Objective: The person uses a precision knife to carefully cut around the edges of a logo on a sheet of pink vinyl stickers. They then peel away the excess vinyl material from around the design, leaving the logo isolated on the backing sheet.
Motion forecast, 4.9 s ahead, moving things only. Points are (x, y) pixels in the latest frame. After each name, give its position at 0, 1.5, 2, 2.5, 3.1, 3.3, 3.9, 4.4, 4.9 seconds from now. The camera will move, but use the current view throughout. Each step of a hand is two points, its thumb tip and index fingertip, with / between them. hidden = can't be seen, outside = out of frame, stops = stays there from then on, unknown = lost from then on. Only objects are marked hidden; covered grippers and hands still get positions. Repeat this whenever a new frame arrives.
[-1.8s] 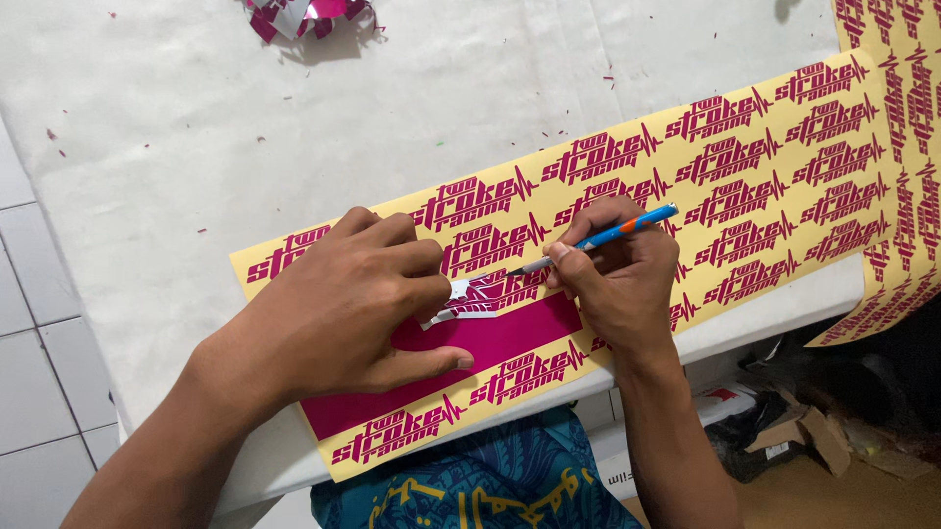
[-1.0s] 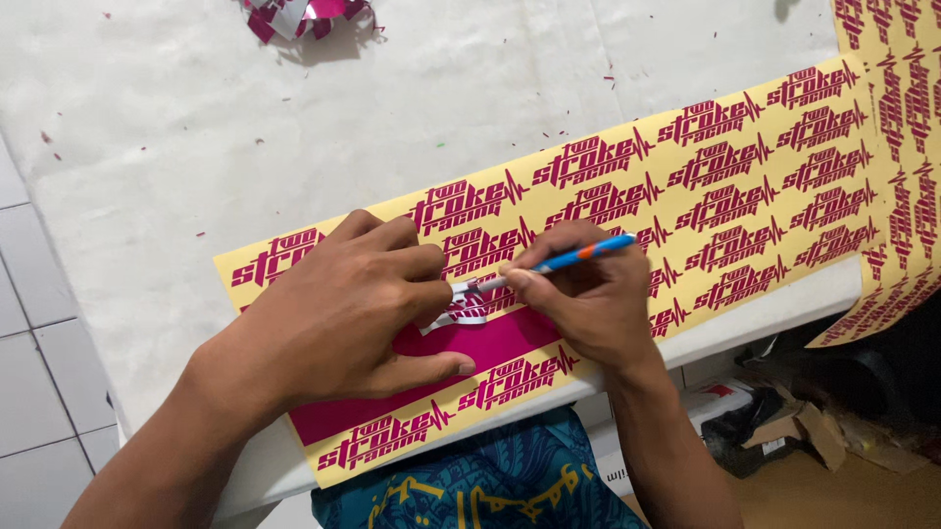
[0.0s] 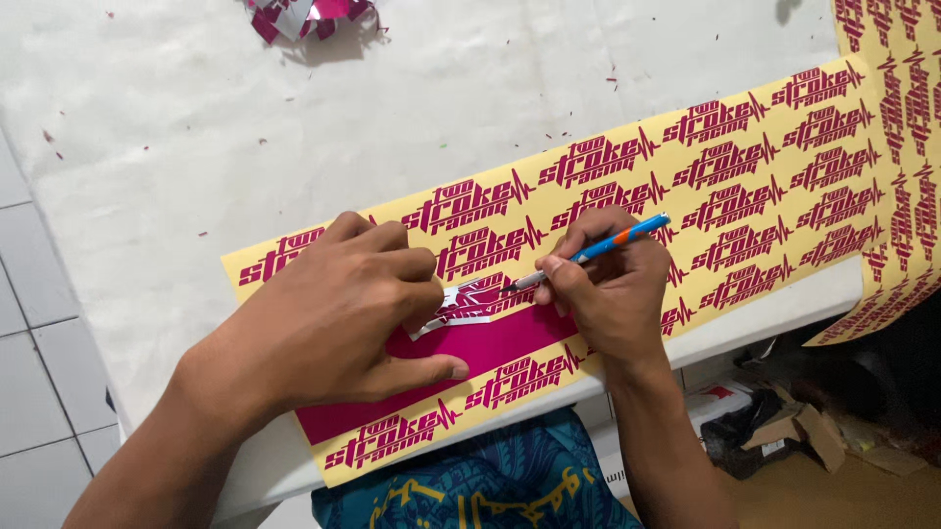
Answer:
blue precision knife: (588, 254) (581, 251) (558, 265) (596, 264) (575, 257) (575, 258) (574, 267) stops
pink and white excess vinyl strip: (460, 304) (456, 306) (452, 308) (455, 307) (444, 311) (438, 312) stops
left hand: (470, 381)/(417, 324) (468, 383)/(415, 322) (465, 384)/(416, 321) (467, 382)/(412, 322) (459, 382)/(394, 328) (459, 381)/(384, 333) (452, 372)/(376, 333) stops
right hand: (545, 251)/(563, 254) (542, 250)/(559, 252) (515, 270)/(536, 261) (552, 260)/(578, 257) (538, 253)/(553, 253) (537, 253)/(557, 253) (536, 263)/(556, 263) (531, 268)/(548, 271) (533, 273)/(548, 273)

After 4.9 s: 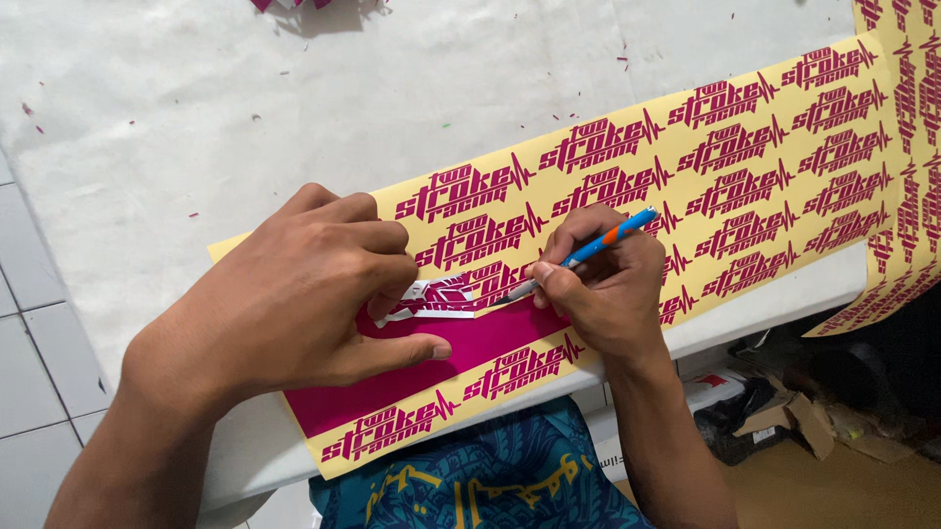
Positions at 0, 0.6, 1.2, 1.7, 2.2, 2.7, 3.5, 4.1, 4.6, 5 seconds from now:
blue precision knife: (576, 259) (573, 261) (573, 260) (565, 269) (612, 211) (569, 240) (569, 246) (562, 245) (608, 233) (559, 252)
pink and white excess vinyl strip: (432, 298) (430, 297) (431, 294) (432, 292) (431, 300) (424, 302) (410, 302) (402, 302) (396, 306) (389, 305)
left hand: (453, 357)/(372, 317) (451, 353)/(369, 314) (433, 356)/(361, 313) (436, 357)/(365, 307) (428, 400)/(379, 336) (419, 387)/(360, 324) (405, 378)/(335, 321) (404, 378)/(330, 319) (381, 381)/(317, 329) (376, 361)/(314, 323)
right hand: (536, 260)/(553, 260) (530, 260)/(548, 260) (532, 262)/(545, 261) (524, 272)/(540, 268) (579, 212)/(597, 207) (528, 229)/(549, 239) (533, 240)/(553, 243) (524, 240)/(543, 243) (571, 226)/(592, 227) (519, 244)/(535, 250)

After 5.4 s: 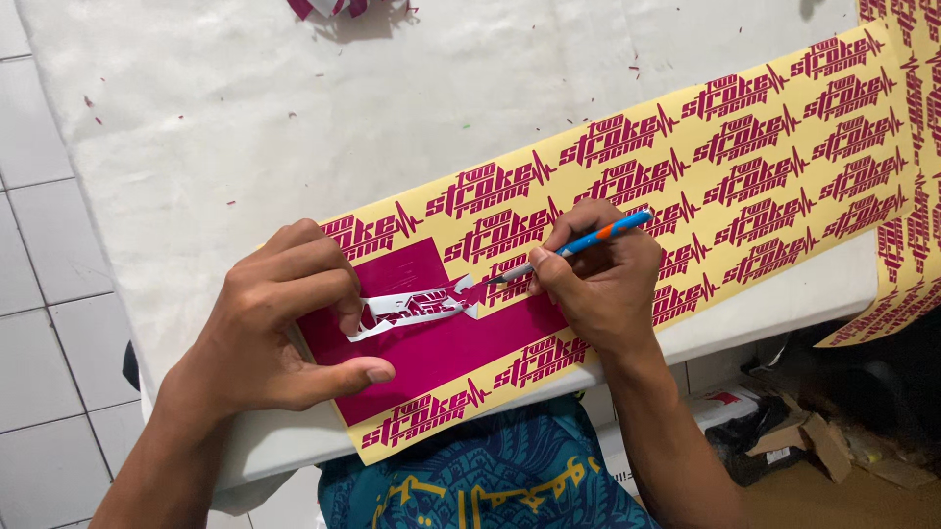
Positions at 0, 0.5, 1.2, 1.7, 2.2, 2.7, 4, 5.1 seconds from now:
blue precision knife: (568, 250) (573, 251) (565, 264) (557, 264) (573, 255) (589, 250) (511, 205) (511, 198)
pink and white excess vinyl strip: (410, 309) (405, 310) (398, 308) (392, 306) (322, 285) outside stops
left hand: (392, 370)/(339, 327) (379, 382)/(330, 332) (344, 338)/(310, 322) (328, 347)/(302, 324) (248, 303)/(237, 287) outside (398, 313)/(397, 283) (399, 307)/(405, 275)
right hand: (534, 243)/(550, 247) (535, 249)/(552, 254) (525, 263)/(542, 262) (521, 264)/(536, 261) (538, 254)/(556, 256) (561, 248)/(573, 250) (476, 209)/(494, 202) (476, 205)/(490, 198)

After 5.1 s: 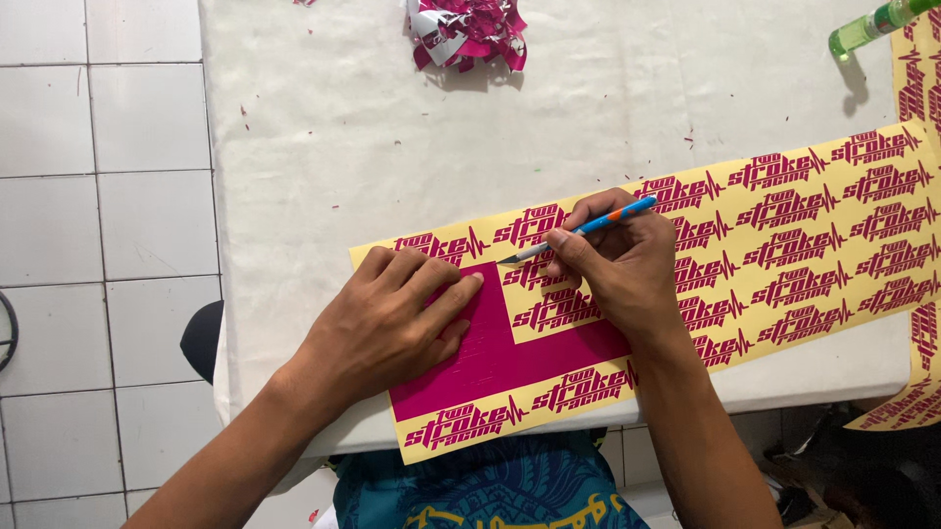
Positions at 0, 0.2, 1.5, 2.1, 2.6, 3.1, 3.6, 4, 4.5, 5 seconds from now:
blue precision knife: (579, 231) (579, 230) (575, 232) (577, 232) (578, 232) (576, 231) (579, 234) (629, 214) stops
pink and white excess vinyl piece: (478, 282) (478, 282) (478, 282) (478, 282) (478, 282) (478, 282) (478, 282) (509, 272) (525, 266) (522, 262)
left hand: (464, 315)/(474, 286) (465, 318)/(472, 276) (462, 319)/(472, 274) (464, 319)/(473, 274) (470, 319)/(483, 252) (470, 319)/(482, 255) (467, 322)/(491, 258) (490, 309)/(491, 273) (499, 313)/(520, 279) (490, 330)/(512, 293)
right hand: (548, 233)/(559, 229) (548, 233)/(559, 229) (545, 237)/(554, 232) (547, 236)/(556, 231) (546, 233)/(562, 226) (548, 234)/(559, 226) (550, 236)/(563, 228) (617, 208)/(628, 210) stops

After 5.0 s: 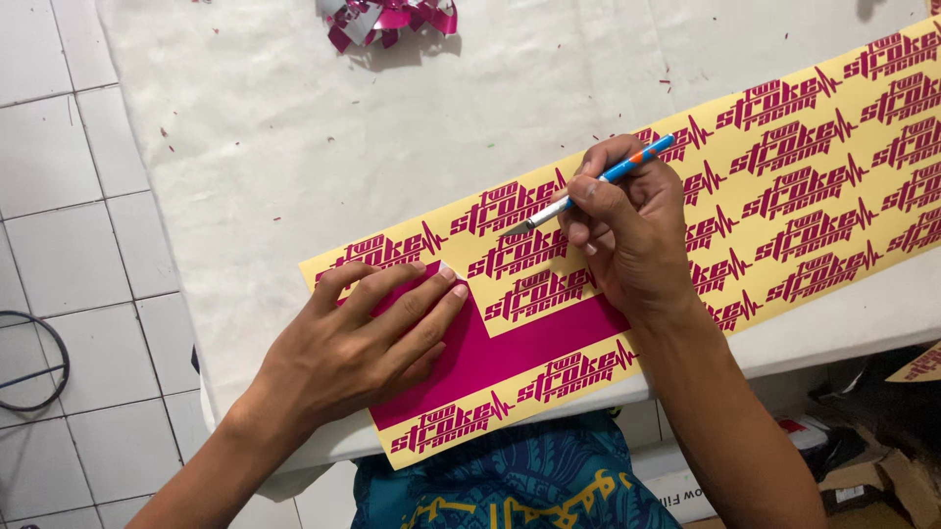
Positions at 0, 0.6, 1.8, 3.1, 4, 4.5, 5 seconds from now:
blue precision knife: (590, 187) (584, 192) (578, 246) (552, 269) (579, 235) (541, 241) (549, 240)
pink and white excess vinyl piece: (441, 272) (436, 276) (439, 278) (441, 279) (430, 282) (420, 291) (402, 297)
left hand: (449, 333)/(465, 292) (442, 333)/(451, 292) (428, 318)/(457, 295) (441, 324)/(452, 302) (403, 313)/(424, 305) (400, 318)/(412, 314) (383, 325)/(392, 323)
right hand: (572, 180)/(585, 181) (567, 184)/(579, 185) (548, 243)/(569, 241) (511, 271)/(526, 267) (553, 235)/(566, 230) (509, 238)/(530, 236) (521, 239)/(544, 234)

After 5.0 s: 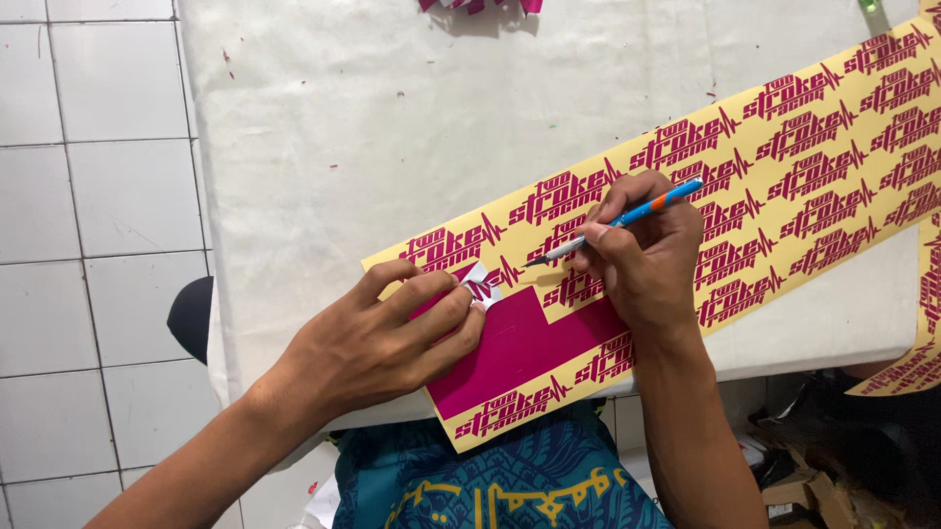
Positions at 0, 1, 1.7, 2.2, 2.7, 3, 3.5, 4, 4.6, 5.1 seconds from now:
blue precision knife: (613, 223) (584, 238) (578, 238) (557, 245) (578, 248) (580, 252) (572, 245) (569, 252) (576, 245) (555, 237)
pink and white excess vinyl piece: (476, 285) (470, 286) (465, 284) (465, 286) (466, 286) (466, 286) (462, 290) (455, 291) (447, 295) (443, 293)
left hand: (459, 313)/(468, 310) (460, 310)/(455, 311) (468, 316)/(451, 310) (467, 314)/(449, 311) (470, 321)/(449, 312) (471, 320)/(445, 314) (465, 321)/(435, 319) (458, 322)/(426, 311) (458, 330)/(420, 312) (452, 344)/(410, 312)
right hand: (584, 224)/(608, 218) (549, 237)/(566, 235) (543, 240)/(563, 235) (525, 249)/(544, 238) (540, 245)/(562, 246) (543, 247)/(562, 248) (538, 240)/(557, 241) (533, 249)/(554, 247) (542, 242)/(563, 240) (520, 232)/(536, 233)

